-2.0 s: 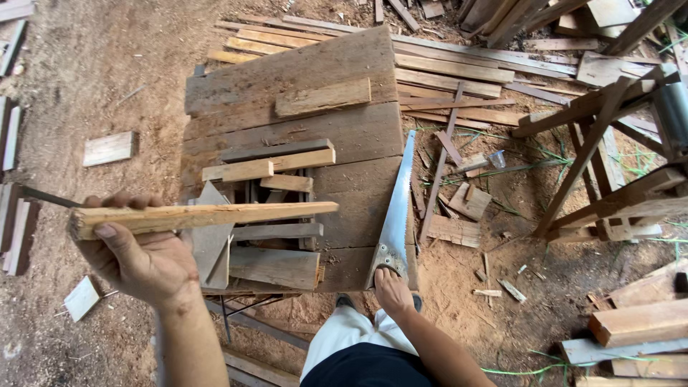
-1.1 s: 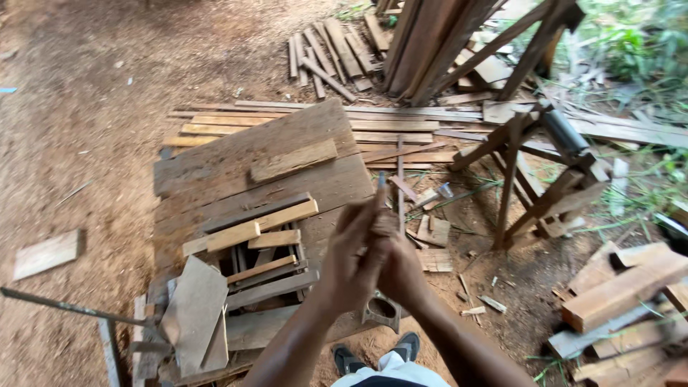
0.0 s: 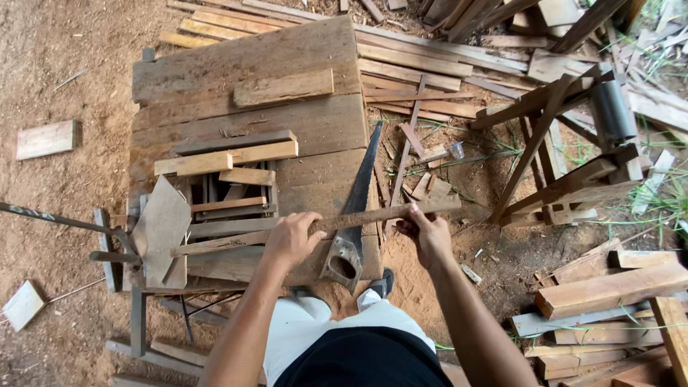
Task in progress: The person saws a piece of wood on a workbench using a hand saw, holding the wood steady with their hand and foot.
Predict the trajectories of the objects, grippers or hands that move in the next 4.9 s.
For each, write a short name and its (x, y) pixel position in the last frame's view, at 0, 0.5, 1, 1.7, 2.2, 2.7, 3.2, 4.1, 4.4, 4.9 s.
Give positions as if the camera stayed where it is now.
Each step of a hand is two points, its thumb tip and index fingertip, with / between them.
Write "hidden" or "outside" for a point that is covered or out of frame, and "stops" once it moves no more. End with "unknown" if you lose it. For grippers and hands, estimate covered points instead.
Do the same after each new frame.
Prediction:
long thin wooden stick: (320, 226) (324, 220) (339, 169) (337, 179) (334, 190) (338, 206) (344, 213) (289, 226) (272, 221) (299, 200)
hand saw with wooden handle: (354, 217) (354, 217) (354, 217) (354, 217) (354, 217) (354, 217) (354, 217) (367, 215) (384, 216) (477, 208)
left hand: (326, 239)/(318, 219) (324, 226)/(323, 211) (344, 180)/(340, 159) (330, 197)/(325, 165) (302, 204)/(296, 183) (378, 207)/(358, 192) (384, 212)/(374, 201) (327, 218)/(311, 213) (339, 213)/(337, 195) (349, 196)/(348, 189)
right hand: (414, 208)/(406, 212) (427, 190)/(420, 194) (471, 148)/(460, 155) (434, 178)/(441, 157) (440, 188)/(444, 165) (426, 199)/(432, 177) (419, 207)/(427, 183) (350, 289)/(353, 272) (393, 271)/(389, 264) (471, 254)/(472, 264)

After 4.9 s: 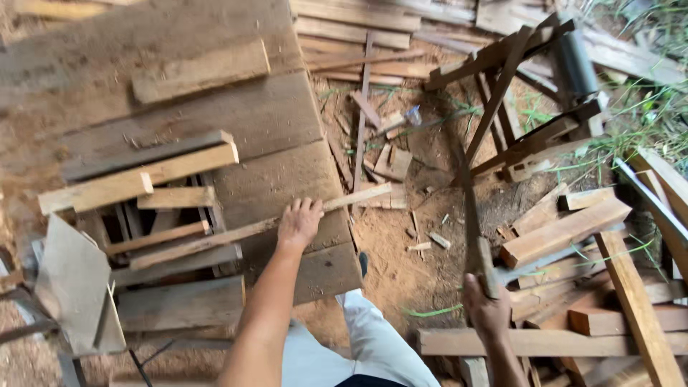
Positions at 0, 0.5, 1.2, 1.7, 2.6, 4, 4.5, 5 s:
long thin wooden stick: (265, 226) (267, 223) (270, 219) (272, 219) (270, 216) (272, 201) stops
hand saw with wooden handle: (471, 215) (354, 223) (354, 225) (351, 199) (356, 219) (350, 205) (352, 222) (348, 188)
left hand: (325, 210)/(322, 201) (335, 201)/(331, 199) (336, 200)/(332, 199) (333, 206)/(326, 193) (342, 197)/(337, 200) (341, 183)/(329, 187) (340, 179)/(331, 184) (341, 188)/(334, 182)
right hand: (473, 277)/(474, 288) (356, 271)/(362, 270) (359, 285)/(367, 297) (351, 230)/(350, 227) (363, 273)/(368, 288) (347, 249)/(356, 267) (356, 280)/(361, 292) (347, 233)/(350, 244)

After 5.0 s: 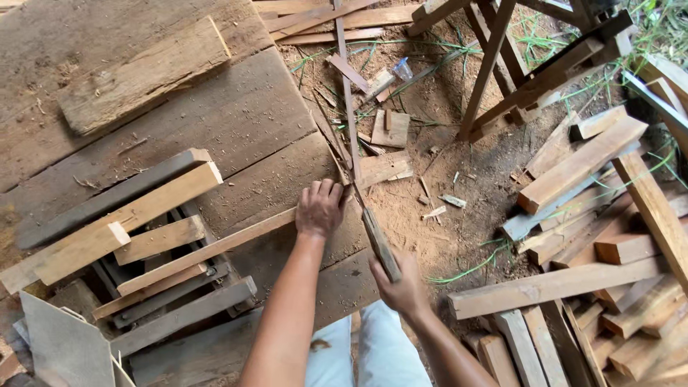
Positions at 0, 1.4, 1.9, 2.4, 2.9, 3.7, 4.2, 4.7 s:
long thin wooden stick: (269, 226) (267, 223) (277, 226) (278, 226) (274, 222) (269, 225) (266, 223) (242, 242)
hand saw with wooden handle: (364, 206) (392, 269) (386, 243) (364, 195) (355, 173) (394, 270) (388, 256) (399, 195)
right hand: (373, 259)/(378, 269) (408, 339)/(415, 348) (408, 316)/(409, 311) (381, 249)/(383, 257) (363, 215)/(368, 228) (415, 332)/(408, 322) (410, 331)/(412, 335) (432, 257)/(432, 268)

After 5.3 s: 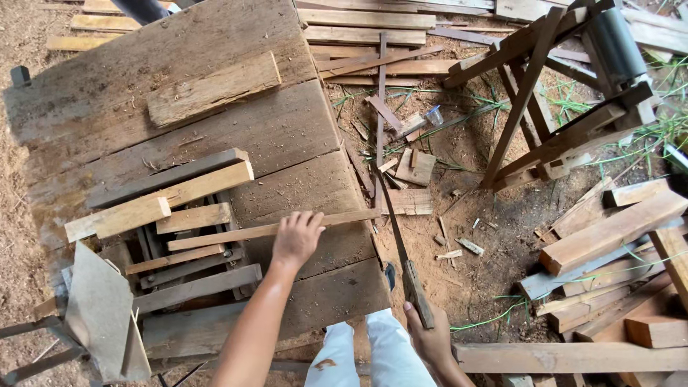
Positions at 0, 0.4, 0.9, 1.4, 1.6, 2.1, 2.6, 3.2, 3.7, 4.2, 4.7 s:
long thin wooden stick: (275, 229) (284, 223) (280, 226) (277, 216) (276, 218) (279, 217) (276, 216) stops
hand saw with wooden handle: (402, 249) (397, 236) (381, 234) (376, 228) (376, 234) (377, 231) (377, 227) (377, 223) (382, 229) (385, 254) (372, 225)
left hand: (323, 226)/(319, 213) (333, 217)/(328, 205) (341, 212)/(332, 203) (359, 197)/(350, 190) (357, 191)/(344, 186) (363, 189)/(349, 194) (360, 195)/(350, 191) (361, 191)/(349, 192) (360, 197)/(349, 198) (361, 196)/(349, 196) (358, 194)/(343, 197)
right hand: (407, 304)/(410, 318) (396, 290)/(403, 308) (389, 289)/(393, 305) (378, 293)/(387, 309) (373, 295)/(384, 307) (377, 290)/(386, 302) (381, 278)/(386, 294) (385, 275)/(389, 292) (389, 280)/(390, 291) (392, 311)/(396, 324) (381, 283)/(385, 291)

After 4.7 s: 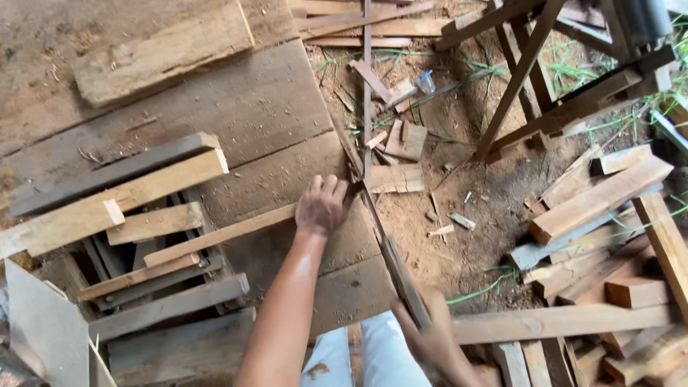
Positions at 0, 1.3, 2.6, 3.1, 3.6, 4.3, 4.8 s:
long thin wooden stick: (258, 223) (258, 223) (253, 223) (260, 224) (260, 222) (272, 228) (257, 225)
hand saw with wooden handle: (381, 231) (366, 180) (353, 154) (412, 273) (380, 213) (381, 196) (360, 168)
left hand: (357, 188)/(339, 190) (357, 193)/(343, 185) (353, 191)/(341, 184) (366, 192)/(346, 184) (357, 190)/(342, 185) (358, 216)/(365, 204) (339, 187)/(340, 186)
right hand: (396, 301)/(401, 308) (380, 241)/(377, 244) (359, 168)/(364, 175) (437, 351)/(437, 360) (402, 281)/(399, 282) (391, 257)/(392, 264) (378, 226)/(383, 238)

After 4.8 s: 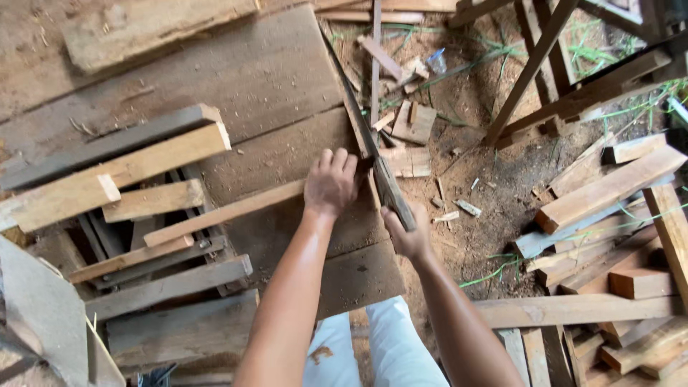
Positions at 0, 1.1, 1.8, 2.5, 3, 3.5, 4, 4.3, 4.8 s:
long thin wooden stick: (260, 201) (264, 200) (348, 181) (351, 179) (353, 180) (347, 179) (353, 178) stops
hand saw with wooden handle: (372, 148) (420, 239) (464, 212) (393, 227) (389, 221) (380, 196) (391, 231) (374, 150) (372, 147)
left hand: (347, 167)/(348, 165) (364, 167)/(352, 152) (354, 188)/(345, 173) (366, 174)/(352, 171) (365, 179)/(353, 173) (363, 180)/(353, 173) (366, 178)/(351, 172) (365, 180)/(355, 171) (363, 175)/(355, 164)
right hand: (386, 210)/(390, 223) (432, 301)/(432, 312) (453, 298)/(449, 308) (404, 299)/(411, 313) (396, 289)/(407, 305) (392, 260)/(395, 273) (406, 302)/(413, 313) (379, 208)/(376, 213) (379, 203)/(382, 216)

